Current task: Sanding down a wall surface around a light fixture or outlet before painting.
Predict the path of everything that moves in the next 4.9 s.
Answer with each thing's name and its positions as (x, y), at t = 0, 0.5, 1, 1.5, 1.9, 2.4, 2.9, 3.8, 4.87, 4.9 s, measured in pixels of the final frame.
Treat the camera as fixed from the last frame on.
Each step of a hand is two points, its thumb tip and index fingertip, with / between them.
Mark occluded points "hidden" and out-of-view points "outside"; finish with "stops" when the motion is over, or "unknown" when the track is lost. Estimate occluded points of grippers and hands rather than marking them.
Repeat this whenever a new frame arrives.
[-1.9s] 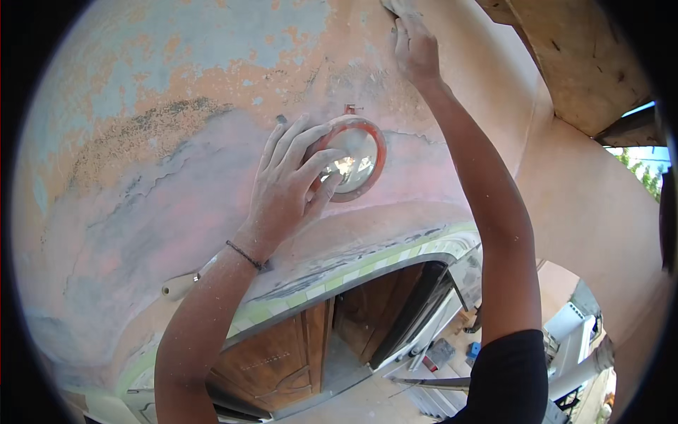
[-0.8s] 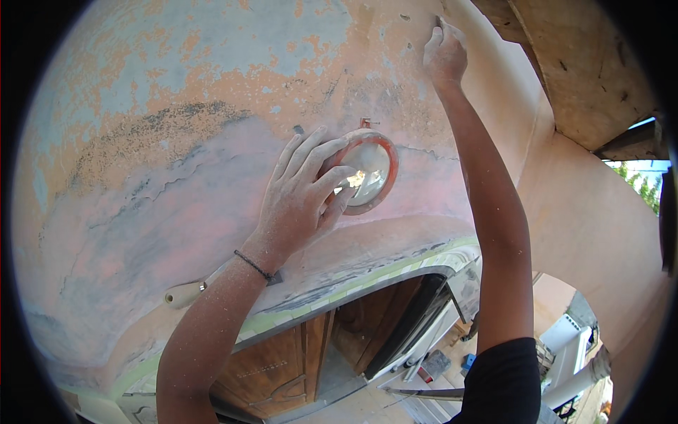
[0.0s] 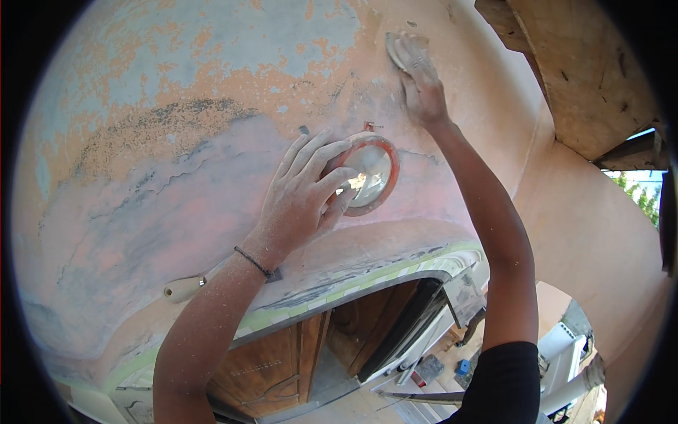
folded sandpaper sheet: (403, 48) (426, 55) (429, 25) (419, 63) (437, 64) (406, 82) (391, 106) (430, 115) (462, 125) (465, 129)
right hand: (422, 51)/(419, 26) (403, 92)/(397, 64) (417, 46)/(411, 23) (416, 83)/(415, 59) (428, 86)/(433, 61) (412, 99)/(399, 78) (415, 118)/(406, 93) (446, 133)/(447, 113) (444, 141)/(445, 125) (455, 136)/(456, 124)

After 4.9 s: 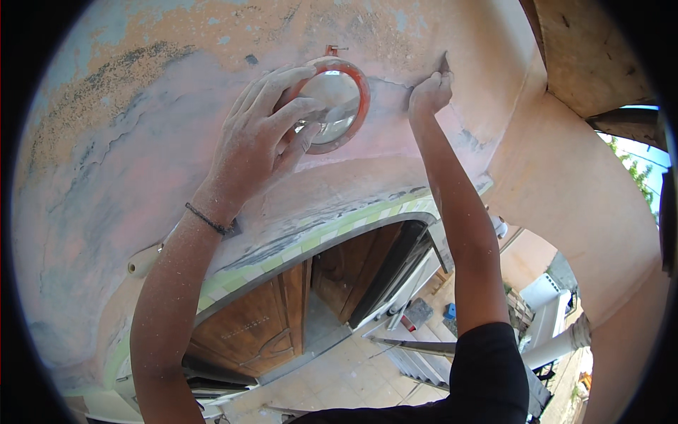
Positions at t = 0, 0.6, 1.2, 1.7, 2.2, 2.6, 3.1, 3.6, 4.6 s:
folded sandpaper sheet: (445, 63) (438, 67) (382, 75) (456, 66) (409, 76) (398, 71) (368, 55) (422, 32) (428, 58)
left hand: (310, 131)/(314, 107) (311, 135)/(312, 112) (300, 134)/(305, 112) (313, 133)/(314, 111) (305, 141)/(310, 120) (306, 134)/(311, 112) (303, 138)/(309, 117) (313, 135)/(318, 110) (312, 139)/(321, 115)
right hand: (434, 70)/(435, 58) (431, 87)/(429, 70) (396, 94)/(395, 68) (449, 68)/(451, 54) (409, 96)/(408, 74) (404, 90)/(397, 67) (380, 75)/(371, 53) (425, 56)/(419, 35) (421, 76)/(421, 57)

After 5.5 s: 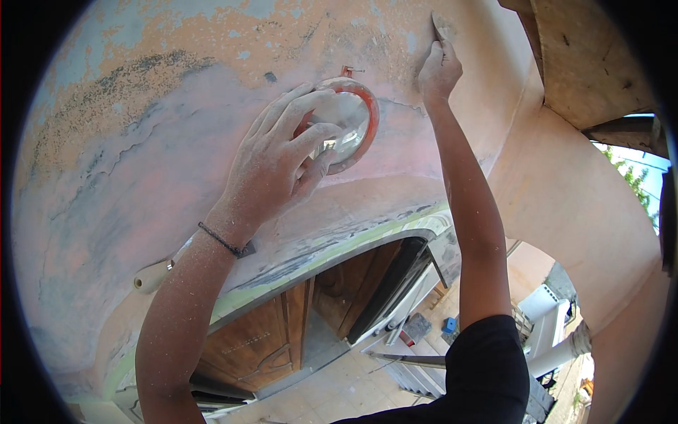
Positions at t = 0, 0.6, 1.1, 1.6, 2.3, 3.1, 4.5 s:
folded sandpaper sheet: (441, 28) (396, 58) (411, 40) (435, 25) (419, 76) (473, 47) (387, 77)
right hand: (438, 49)/(438, 30) (400, 83)/(396, 60) (415, 66)/(410, 45) (429, 42)/(429, 27) (420, 95)/(419, 76) (471, 56)/(472, 42) (398, 102)/(389, 77)

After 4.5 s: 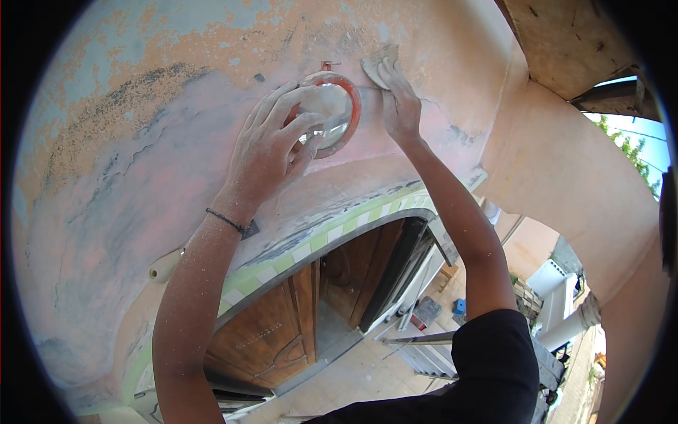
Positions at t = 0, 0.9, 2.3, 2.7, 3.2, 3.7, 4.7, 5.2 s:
folded sandpaper sheet: (378, 66) (401, 108) (305, 76) (258, 85) (105, 84) hidden (37, 149) hidden
left hand: (314, 139)/(315, 123) (328, 131)/(326, 113) (292, 100)/(293, 74) (237, 105)/(246, 79) (85, 105)/(74, 63) unknown
right hand: (391, 88)/(379, 65) (407, 125)/(407, 116) (350, 56)/(359, 56) (340, 52)/(349, 67) (345, 54)/(352, 74) stops

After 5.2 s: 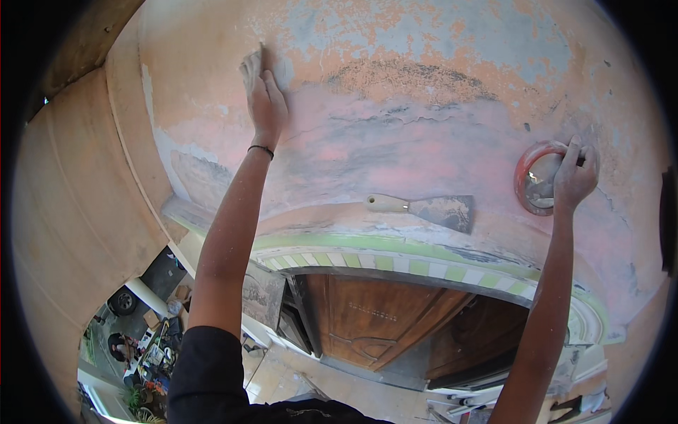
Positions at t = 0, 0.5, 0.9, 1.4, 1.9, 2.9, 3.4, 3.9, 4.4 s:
folded sandpaper sheet: (254, 59) (228, 64) (256, 16) (411, 61) outside (436, 111) outside (495, 99) (501, 1)
left hand: (295, 83)/(287, 56) (248, 64)/(234, 56) (275, 27)/(262, 18) (387, 64)/(403, 35) (377, 36)/(396, 8) (408, 108)/(450, 103) outside (472, 76)/(505, 66) (487, 22)/(507, 2)

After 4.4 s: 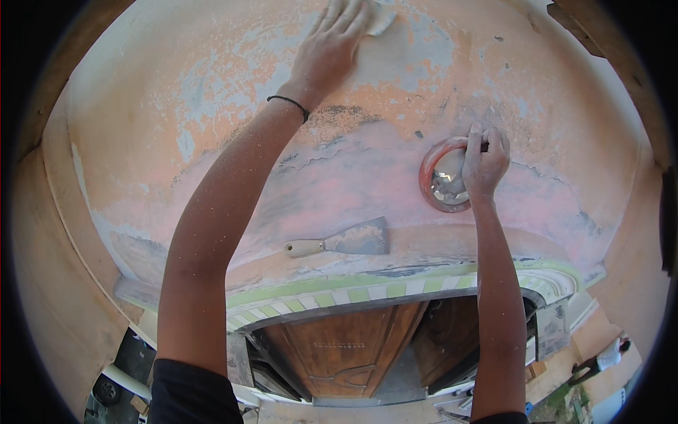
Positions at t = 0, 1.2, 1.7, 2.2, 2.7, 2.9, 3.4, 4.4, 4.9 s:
folded sandpaper sheet: (375, 17) hidden (255, 145) (156, 158) (273, 167) (217, 126) (206, 116) (219, 70) (159, 101)
left hand: (364, 44)/(381, 16) (266, 56)/(272, 25) (230, 152)/(227, 126) (186, 168)/(175, 147) (242, 168)/(243, 142) (223, 149)/(216, 124) (216, 139)/(213, 114) (211, 91)/(210, 66) (183, 122)/(178, 97)

